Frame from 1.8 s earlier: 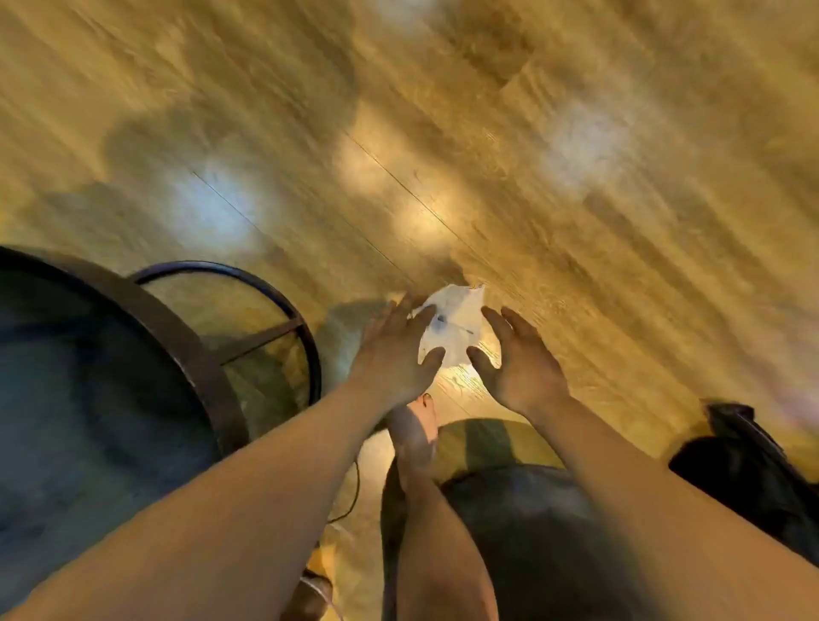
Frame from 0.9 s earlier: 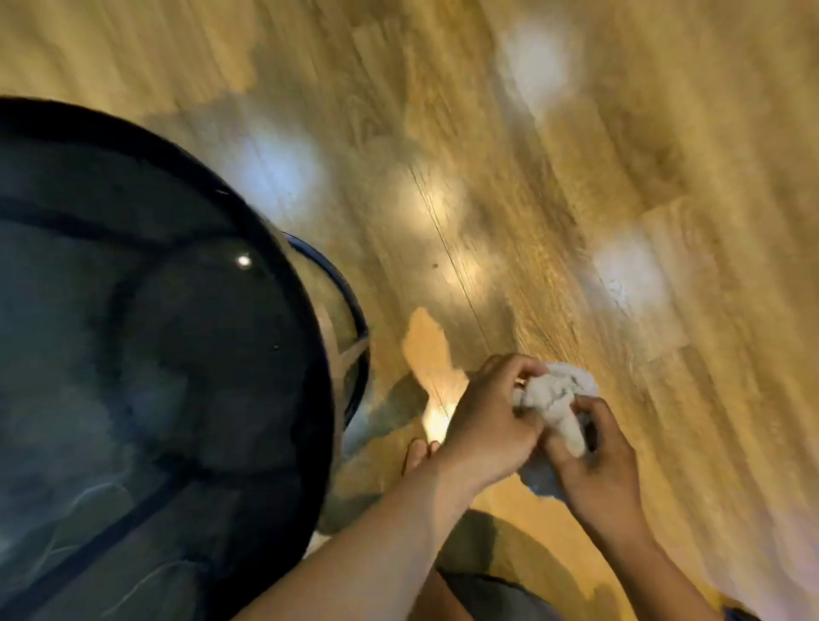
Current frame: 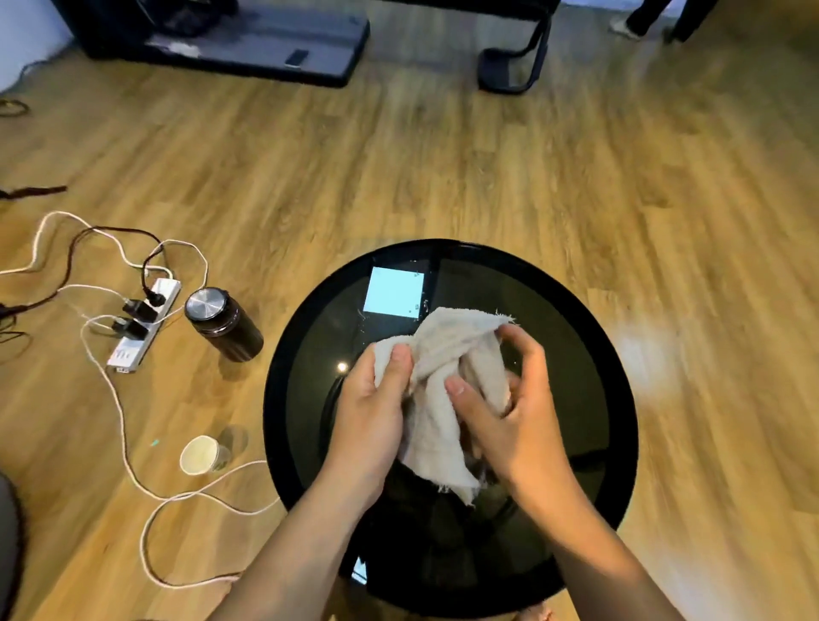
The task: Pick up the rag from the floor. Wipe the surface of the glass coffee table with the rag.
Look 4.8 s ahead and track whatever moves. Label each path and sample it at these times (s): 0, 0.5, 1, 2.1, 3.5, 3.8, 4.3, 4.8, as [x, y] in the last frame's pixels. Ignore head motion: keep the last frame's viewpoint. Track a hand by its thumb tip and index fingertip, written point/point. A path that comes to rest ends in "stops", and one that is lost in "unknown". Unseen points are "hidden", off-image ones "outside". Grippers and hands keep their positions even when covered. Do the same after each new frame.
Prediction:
white cloth rag: [443, 391] outside outside outside [599, 554] [550, 550] [579, 432] [555, 504]
left hand: [404, 344]/[424, 350] outside/[461, 593] outside outside/[506, 575] [402, 511]/[398, 479] [423, 515]/[406, 463] stops
right hand: [442, 376]/[484, 328] outside/[551, 596] outside [539, 569]/[530, 569] [597, 502]/[586, 479] [513, 523]/[535, 467] [548, 410]/[551, 375] [518, 494]/[514, 453]

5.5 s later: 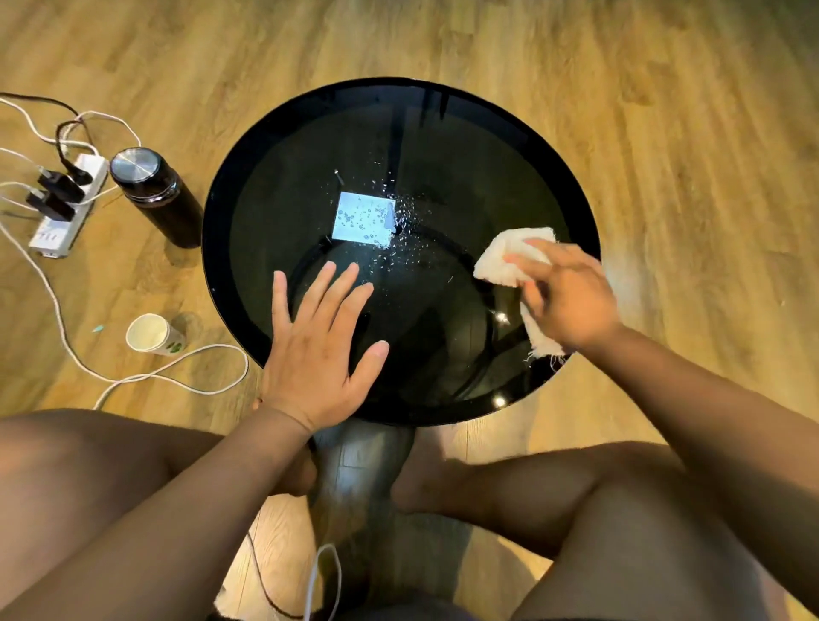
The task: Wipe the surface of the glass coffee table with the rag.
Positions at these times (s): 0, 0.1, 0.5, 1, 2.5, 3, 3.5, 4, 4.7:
white cloth rag: [531, 284] [561, 239] [551, 272] [436, 389] [546, 285] [462, 319] [501, 296] [356, 326] [464, 305]
left hand: [380, 337]/[362, 285] [379, 337]/[361, 286] [379, 336]/[363, 285] [369, 329]/[356, 283] [370, 329]/[358, 286] [373, 327]/[362, 284] [328, 274]/[314, 235] [301, 268]/[294, 234] [313, 271]/[300, 237]
right hand: [531, 271]/[521, 254] [556, 227]/[551, 211] [532, 268]/[530, 246] [419, 394]/[407, 373] [542, 277]/[531, 263] [418, 318]/[419, 314] [498, 291]/[490, 277] [314, 318]/[319, 313] [435, 286]/[442, 283]

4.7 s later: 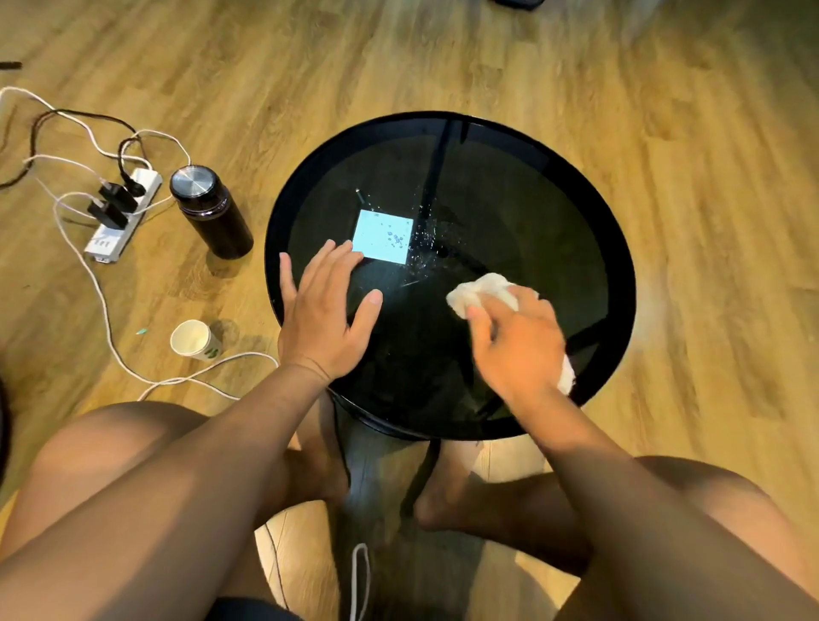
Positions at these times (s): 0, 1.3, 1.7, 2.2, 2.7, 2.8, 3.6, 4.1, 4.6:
white cloth rag: [507, 327] [492, 349] [373, 329] [335, 170] [367, 374] [374, 410] [480, 368] [468, 341] [425, 180]
left hand: [371, 288]/[358, 256] [331, 276]/[321, 241] [317, 267]/[298, 226] [324, 269]/[296, 231] [310, 260]/[313, 232] [329, 273]/[349, 271] [447, 325]/[437, 305] [400, 310]/[377, 262] [398, 316]/[375, 259]
right hand: [481, 307]/[484, 304] [478, 352]/[470, 332] [337, 333]/[333, 312] [300, 144]/[306, 135] [322, 402]/[322, 375] [347, 437]/[339, 393] [501, 316]/[504, 296] [417, 334]/[418, 289] [389, 177]/[390, 147]

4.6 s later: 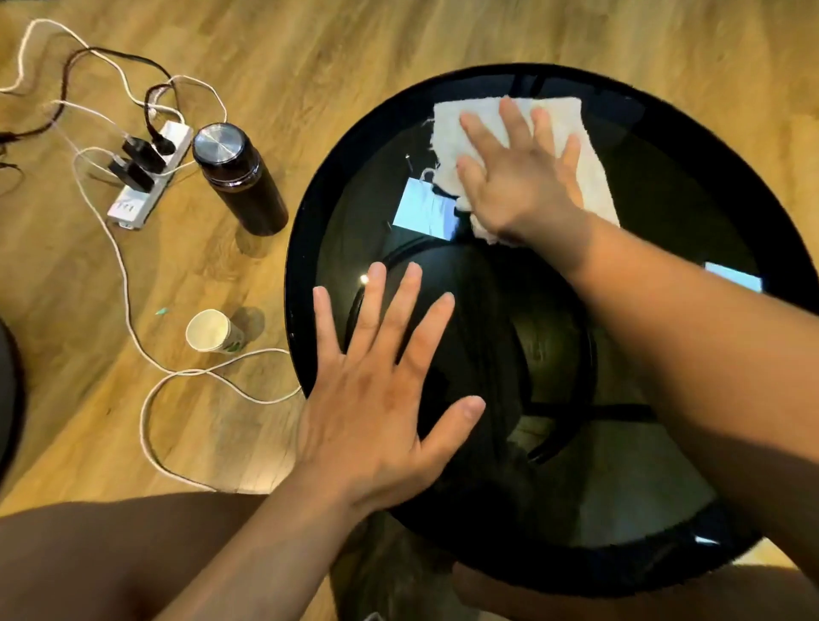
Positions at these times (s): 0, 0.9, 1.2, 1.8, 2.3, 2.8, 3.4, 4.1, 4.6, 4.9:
white cloth rag: [518, 166] [547, 536] [585, 596] [487, 481] [454, 361] [422, 136] [534, 551] [621, 204] [632, 197] [667, 467]
left hand: [470, 389]/[442, 293] [451, 434]/[438, 347] [575, 573]/[558, 526] [426, 506]/[441, 492] [376, 277]/[366, 218] [366, 235]/[332, 173] [470, 351]/[451, 279] [575, 402]/[556, 302] [565, 377]/[539, 289] [563, 369]/[533, 287]
right hand: [469, 160]/[474, 114] [507, 580]/[476, 518] [623, 559]/[596, 477] [584, 395]/[535, 360] [378, 354]/[377, 279] [376, 129]/[383, 84] [508, 580]/[477, 504] [595, 165]/[587, 133] [599, 176]/[590, 164] [626, 464]/[604, 411]

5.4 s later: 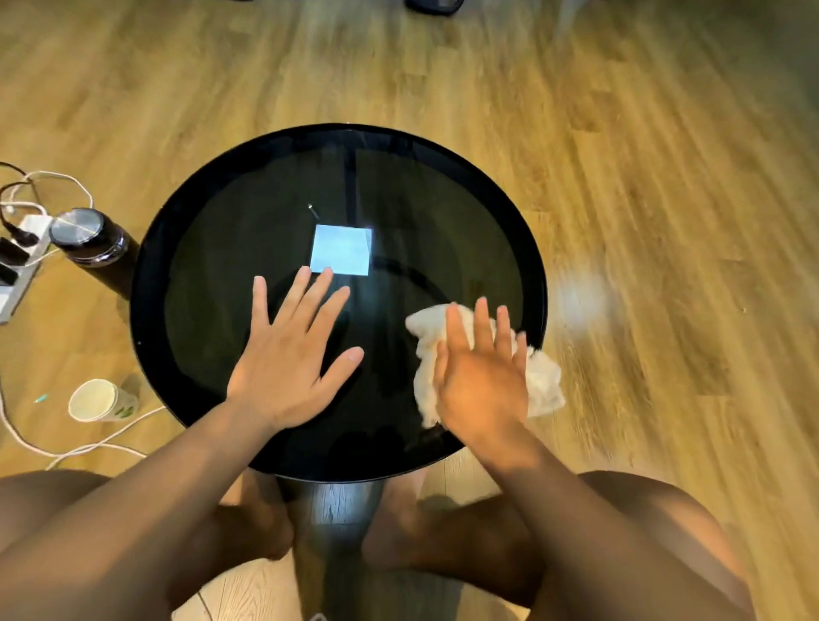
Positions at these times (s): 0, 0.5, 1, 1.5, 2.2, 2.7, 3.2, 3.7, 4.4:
white cloth rag: [476, 365] [446, 157] [504, 307] [334, 471] [273, 413] [519, 294] [258, 365] [512, 268] [284, 307]
left hand: [358, 343]/[338, 294] [362, 351]/[343, 292] [353, 334]/[333, 285] [250, 336]/[237, 290] [186, 313]/[175, 271] [225, 331]/[207, 284] [166, 319]/[162, 275] [218, 309]/[208, 270] [181, 304]/[166, 267]
right hand: [445, 346]/[453, 312] [428, 161]/[427, 152] [479, 294]/[479, 276] [336, 417]/[329, 380] [178, 442]/[190, 398] [497, 290]/[502, 278] [179, 396]/[174, 353] [493, 268]/[495, 262] [257, 315]/[243, 293]

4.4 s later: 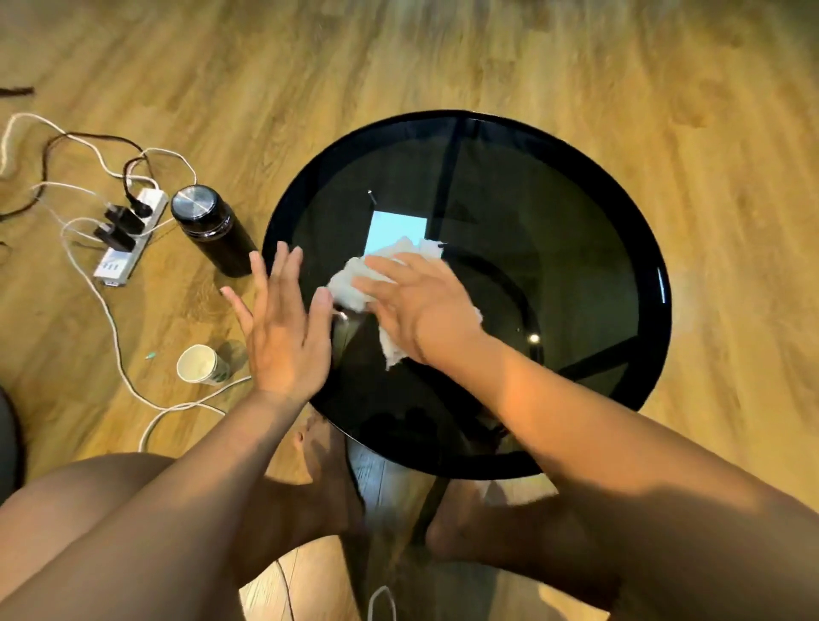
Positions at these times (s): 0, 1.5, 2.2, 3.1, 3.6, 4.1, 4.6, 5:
white cloth rag: [399, 297] [573, 208] [522, 188] [296, 215] [424, 344] [417, 347] [250, 198] [267, 232]
left hand: [318, 286]/[299, 249] [339, 291]/[307, 244] [336, 295]/[305, 248] [329, 289]/[297, 248] [343, 311]/[343, 302] [344, 304]/[355, 304] [270, 254]/[260, 243] [355, 411]/[351, 415]
right hand: [376, 303]/[360, 279] [532, 202]/[535, 201] [510, 177]/[514, 166] [259, 196]/[258, 193] [430, 273]/[386, 297] [438, 309]/[424, 280] [254, 161]/[228, 124] [226, 263]/[271, 274]

